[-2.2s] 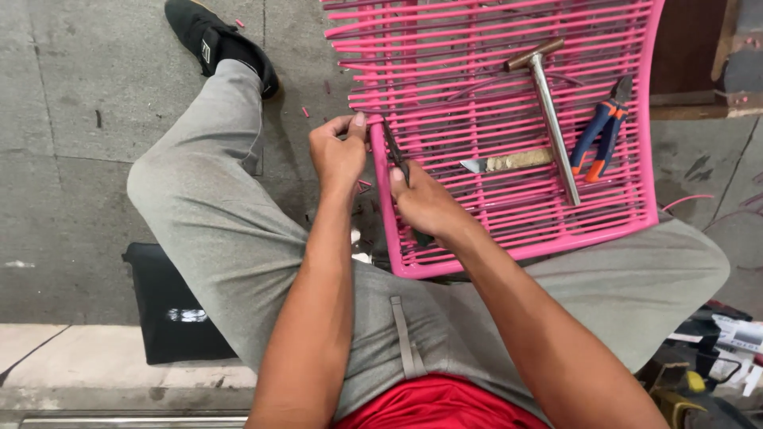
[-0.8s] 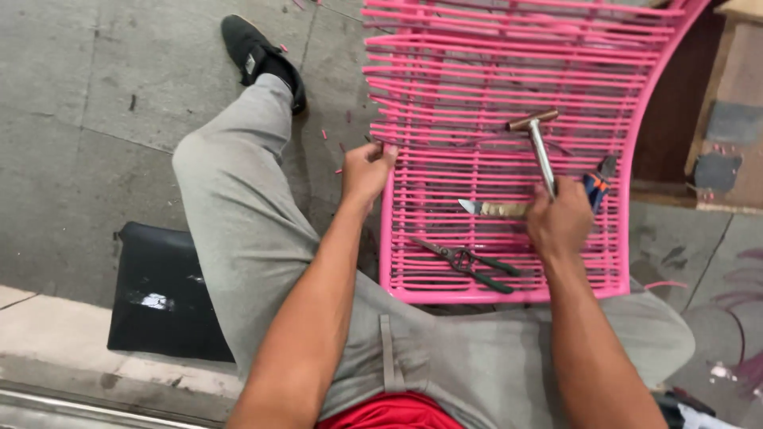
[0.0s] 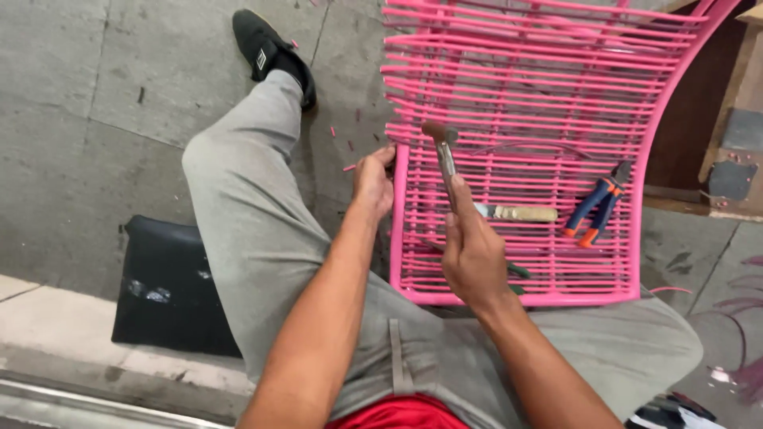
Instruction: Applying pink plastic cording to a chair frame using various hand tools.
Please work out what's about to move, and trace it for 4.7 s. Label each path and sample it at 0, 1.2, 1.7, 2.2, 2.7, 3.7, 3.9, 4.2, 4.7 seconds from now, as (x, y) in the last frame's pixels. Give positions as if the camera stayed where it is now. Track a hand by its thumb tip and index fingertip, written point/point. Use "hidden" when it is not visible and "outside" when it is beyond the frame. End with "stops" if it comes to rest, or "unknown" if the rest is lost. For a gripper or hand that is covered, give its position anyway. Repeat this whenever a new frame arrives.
steel-handled hammer: (453, 185) (435, 192) (437, 201) (438, 205) (534, 224) (450, 255) (445, 260) (444, 266) (451, 272)
left hand: (390, 142)/(403, 136) (378, 135)/(395, 135) (373, 134)/(396, 135) (373, 133)/(398, 134) (418, 161)/(386, 137) (371, 149)/(400, 172) (373, 146)/(406, 170) (376, 145)/(405, 168) (381, 155)/(410, 174)
right hand: (446, 212)/(454, 170) (440, 218)/(444, 176) (436, 227)/(440, 187) (440, 235)/(443, 195) (527, 256)/(548, 215) (458, 282)/(458, 245) (454, 280)/(454, 243) (455, 292)/(451, 254) (463, 300)/(460, 263)

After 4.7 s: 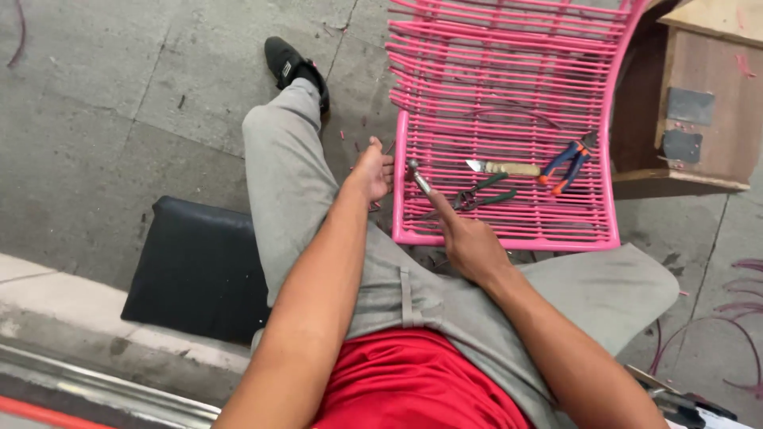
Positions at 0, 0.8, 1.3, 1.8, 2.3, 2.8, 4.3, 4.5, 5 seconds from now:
green-handled snips: (469, 200) (469, 200) (469, 200) (469, 200) (464, 190) (467, 183) (404, 147) stops
steel-handled hammer: (432, 195) (542, 180) (560, 162) (568, 177) (558, 166) stops
left hand: (375, 141)/(402, 163) (392, 125)/(394, 143) (406, 140)/(393, 150) (404, 123)/(392, 132) (397, 107)/(389, 118) (386, 117)/(385, 128) (382, 108)/(385, 120) stops
right hand: (445, 224)/(439, 188) (533, 195)/(543, 168) (545, 174)/(557, 157) (556, 194)/(571, 179) (481, 204)/(471, 177) (475, 208)/(469, 182) (393, 163)/(390, 168) stops

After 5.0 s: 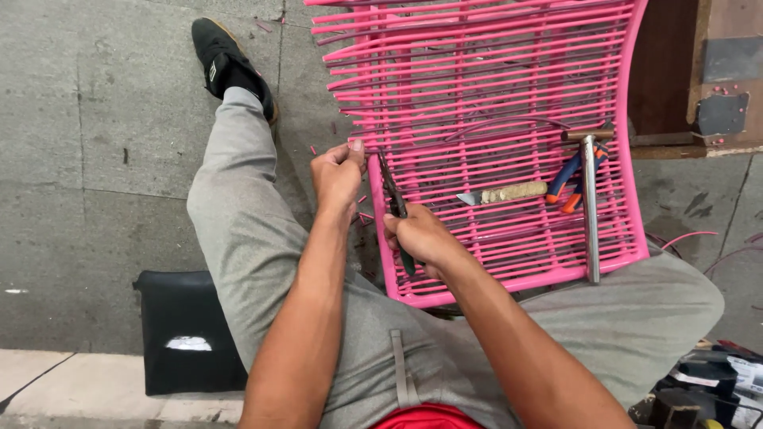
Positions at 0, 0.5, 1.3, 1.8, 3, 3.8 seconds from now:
green-handled snips: (398, 212) (398, 210) (395, 203) (401, 209) (444, 237) (467, 257)
blue and orange cutting pliers: (576, 174) (576, 174) (576, 174) (576, 174) (592, 161) (643, 323)
left hand: (361, 140)/(369, 145) (362, 141)/(371, 146) (362, 141)/(371, 145) (373, 146)/(377, 153) (444, 245)/(469, 219) (503, 307)/(504, 244)
right hand: (385, 218)/(386, 229) (385, 214)/(386, 228) (386, 199)/(384, 221) (391, 222)/(393, 238) (591, 157)/(595, 166) (632, 311)/(592, 261)

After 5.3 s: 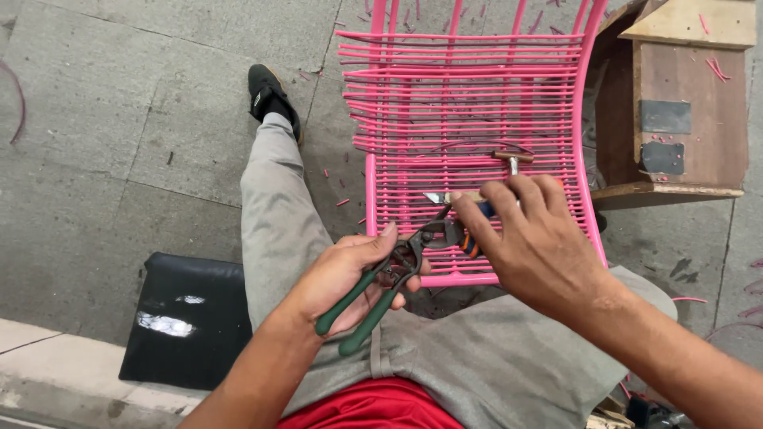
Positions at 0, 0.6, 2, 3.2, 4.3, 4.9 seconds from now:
green-handled snips: (399, 265) (404, 253) (382, 237) (412, 252) (408, 247) (399, 252)
blue and orange cutting pliers: (480, 223) (448, 235) (543, 188) (476, 210) (459, 219) (453, 228)
left hand: (386, 224)/(418, 248) (385, 223)/(418, 224) (384, 235)/(397, 221) (418, 250)/(436, 225) (423, 256)/(430, 241) (412, 261)/(420, 242)
right hand: (487, 231)/(460, 191) (457, 242)/(450, 200) (538, 208)/(542, 171) (480, 223)/(461, 182) (458, 242)/(448, 211) (454, 243)/(442, 214)

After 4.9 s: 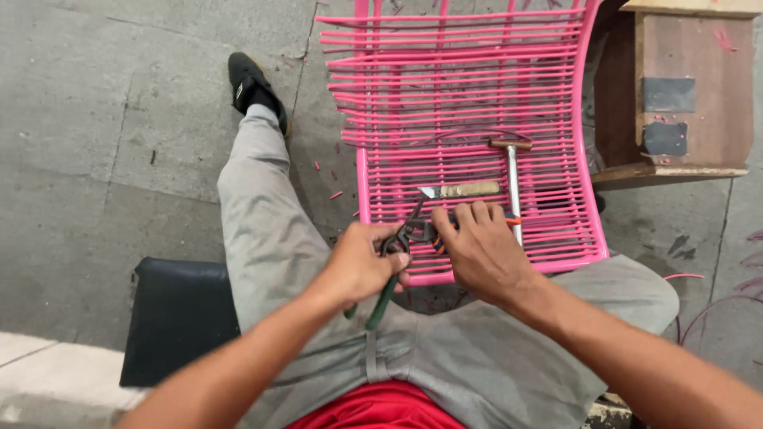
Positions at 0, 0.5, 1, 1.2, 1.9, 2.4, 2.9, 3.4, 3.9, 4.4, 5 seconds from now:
green-handled snips: (395, 250) (388, 238) (404, 232) (416, 235) (410, 253) (390, 274) (390, 231) (410, 232) (401, 221) (378, 219) (369, 218)
blue and orange cutting pliers: (451, 231) (570, 184) (465, 224) (459, 216) (453, 239) (454, 256) (550, 190) (538, 212) stops
left hand: (408, 259)/(416, 239) (395, 242)/(397, 220) (413, 230)/(407, 205) (423, 234)/(420, 216) (419, 254)/(425, 241) (410, 265)/(418, 266) (397, 234)/(397, 218) (401, 215)/(414, 213) (355, 166)/(346, 173) (354, 167)/(350, 179) (350, 167)/(353, 182)
right hand: (452, 241)/(439, 211) (554, 198)/(582, 176) (472, 248)/(466, 194) (467, 234)/(457, 185) (461, 246)/(447, 214) (467, 258)/(446, 228) (535, 205)/(562, 172) (416, 253)/(410, 233) (395, 228)/(390, 234) (367, 225)/(366, 235) (359, 218)/(355, 231)

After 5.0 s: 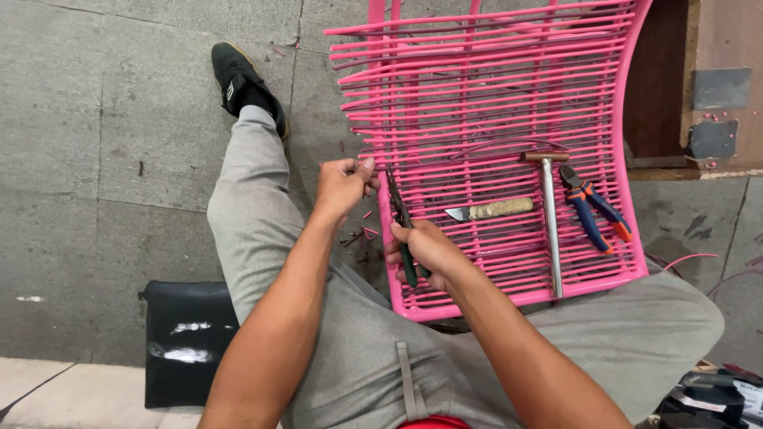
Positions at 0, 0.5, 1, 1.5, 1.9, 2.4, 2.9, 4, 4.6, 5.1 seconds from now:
green-handled snips: (404, 224) (400, 221) (399, 220) (400, 220) (397, 219) (401, 222) (401, 221) (405, 225) (467, 269) (461, 266)
knife with wrapped handle: (491, 209) (491, 209) (491, 209) (491, 209) (491, 209) (491, 209) (491, 209) (491, 209) (491, 209) (477, 190)
right hand: (394, 225)/(389, 238) (389, 222)/(387, 237) (384, 223)/(387, 238) (386, 219)/(389, 235) (384, 219)/(384, 234) (387, 218)/(388, 237) (391, 214)/(391, 241) (393, 219)/(392, 246) (469, 264)/(483, 249) (468, 202)/(477, 195)

